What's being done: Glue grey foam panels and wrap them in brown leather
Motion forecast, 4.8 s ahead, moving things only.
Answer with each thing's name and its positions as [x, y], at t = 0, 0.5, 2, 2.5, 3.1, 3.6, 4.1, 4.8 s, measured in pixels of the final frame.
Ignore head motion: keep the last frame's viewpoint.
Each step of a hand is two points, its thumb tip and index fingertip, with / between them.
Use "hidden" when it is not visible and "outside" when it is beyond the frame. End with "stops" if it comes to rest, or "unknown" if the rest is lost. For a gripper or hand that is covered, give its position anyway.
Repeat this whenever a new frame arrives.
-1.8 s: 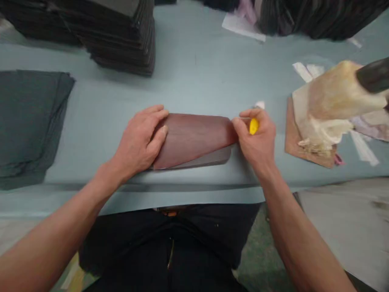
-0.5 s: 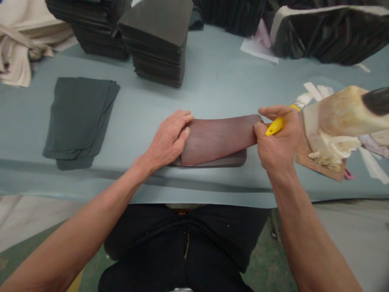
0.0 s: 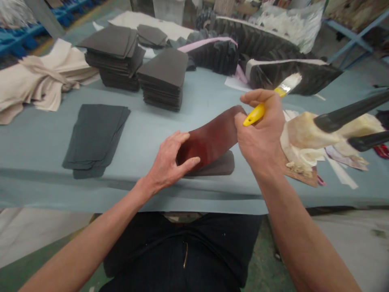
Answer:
yellow-handled glue brush: [269, 101] [241, 53] [262, 67] [247, 127] [241, 114] [243, 112] [252, 130] [252, 138]
foam panel faced with brown leather: [210, 142] [189, 121] [157, 42] [175, 37] [183, 91] [186, 108] [166, 74] [163, 40]
left hand: [197, 158]/[190, 138] [183, 147]/[173, 123] [152, 71]/[155, 76] [169, 49]/[166, 56] [159, 110]/[162, 121] [151, 124]/[163, 125] [146, 97]/[148, 104] [160, 43]/[155, 41]
right hand: [239, 114]/[244, 100] [212, 81]/[206, 49] [229, 74]/[235, 71] [231, 130]/[232, 130] [219, 119]/[220, 113] [218, 121]/[219, 114] [235, 130]/[235, 130] [236, 141]/[237, 140]

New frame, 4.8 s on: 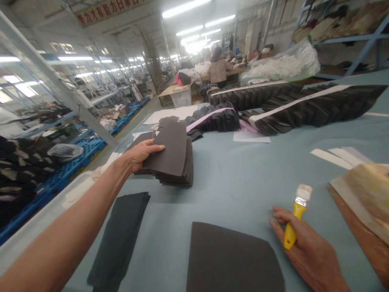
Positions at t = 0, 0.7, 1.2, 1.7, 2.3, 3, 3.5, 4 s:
yellow-handled glue brush: [297, 217] [296, 217] [297, 216] [298, 215] [299, 213] [299, 213] [307, 212] [328, 271]
foam panel faced with brown leather: [168, 149] [173, 154] [175, 154] [176, 155] [179, 155] [180, 154] [178, 158] [178, 158]
left hand: [167, 149]/[165, 145] [174, 153]/[171, 149] [171, 154]/[167, 152] [163, 157]/[159, 157] [179, 178]/[175, 150] [176, 180]/[172, 153] [187, 239]/[188, 221] [197, 257]/[203, 241]
right hand: [273, 223]/[275, 217] [273, 224]/[273, 216] [273, 223]/[275, 217] [274, 223]/[275, 216] [274, 222]/[276, 217] [274, 222]/[276, 217] [284, 222]/[281, 209] [343, 284]/[313, 249]

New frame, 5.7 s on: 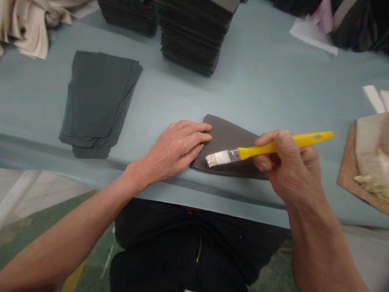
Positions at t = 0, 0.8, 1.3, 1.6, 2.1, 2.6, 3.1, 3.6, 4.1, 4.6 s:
yellow-handled glue brush: [270, 148] [280, 121] [263, 77] [246, 69] [241, 64] [246, 64] [256, 64] [263, 67] [274, 70] [286, 75]
right hand: [281, 129]/[254, 146] [290, 100]/[267, 121] [282, 34]/[254, 78] [247, 25]/[234, 73] [233, 27]/[229, 78] [227, 52]/[233, 81] [235, 60]/[241, 82] [244, 62]/[247, 88] [254, 68]/[257, 90] [265, 75]/[271, 94]

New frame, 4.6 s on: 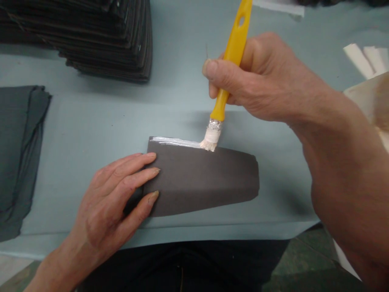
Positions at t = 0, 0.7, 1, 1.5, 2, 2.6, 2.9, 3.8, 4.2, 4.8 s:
yellow-handled glue brush: [229, 71] [259, 76] [269, 78] [293, 83] [304, 89] outside hidden [186, 231] [178, 288] outside
left hand: [147, 191]/[156, 175] [145, 190]/[159, 171] [142, 192]/[159, 170] [143, 191]/[161, 168] [141, 190]/[158, 167] [148, 188]/[158, 172] [150, 195]/[162, 174] [141, 193]/[164, 180] stops
right hand: [204, 75]/[217, 101] [230, 81]/[243, 108] [239, 82]/[252, 109] [257, 84]/[272, 114] [270, 90]/[284, 118] outside/[358, 110] unknown

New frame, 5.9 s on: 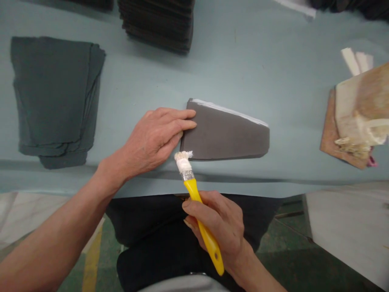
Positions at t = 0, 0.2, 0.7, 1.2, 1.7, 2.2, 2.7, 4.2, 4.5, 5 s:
yellow-handled glue brush: [200, 213] [203, 213] [214, 213] [235, 212] [248, 212] [261, 206] [280, 206] [306, 195] [316, 194] [335, 190]
left hand: [183, 134]/[199, 131] [182, 133]/[198, 129] [183, 134]/[201, 130] [184, 134]/[196, 127] [182, 133]/[196, 126] [183, 134]/[195, 125] [185, 136]/[197, 126] [183, 137]/[201, 124] [181, 137]/[207, 120] [181, 135]/[209, 117]
right hand: [191, 212]/[186, 208] [191, 212]/[186, 209] [204, 211]/[198, 207] [224, 209]/[217, 203] [238, 205]/[231, 201] [249, 199]/[243, 194] [266, 195]/[260, 191] [283, 184]/[275, 184] [294, 182]/[289, 182] [308, 177]/[304, 175]

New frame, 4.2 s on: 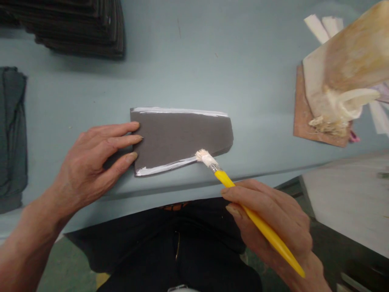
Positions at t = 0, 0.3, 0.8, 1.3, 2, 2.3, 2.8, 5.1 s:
yellow-handled glue brush: [250, 212] [264, 207] [285, 198] [303, 187] [292, 196] [292, 184] [286, 201] hidden
dark grey fabric piece: [7, 134] [7, 134] [7, 134] [7, 134] [7, 134] [7, 134] [7, 134] [40, 134]
left hand: [132, 156]/[146, 140] [131, 156]/[147, 136] [131, 154]/[146, 133] [133, 155]/[146, 133] [134, 156]/[146, 134] [134, 155]/[147, 134] [135, 156]/[144, 140] outside
right hand: [231, 198]/[220, 201] [245, 192]/[235, 196] [260, 183]/[252, 184] [272, 177]/[265, 173] [260, 188]/[259, 183] [267, 179]/[266, 176] [256, 189]/[253, 189] unknown

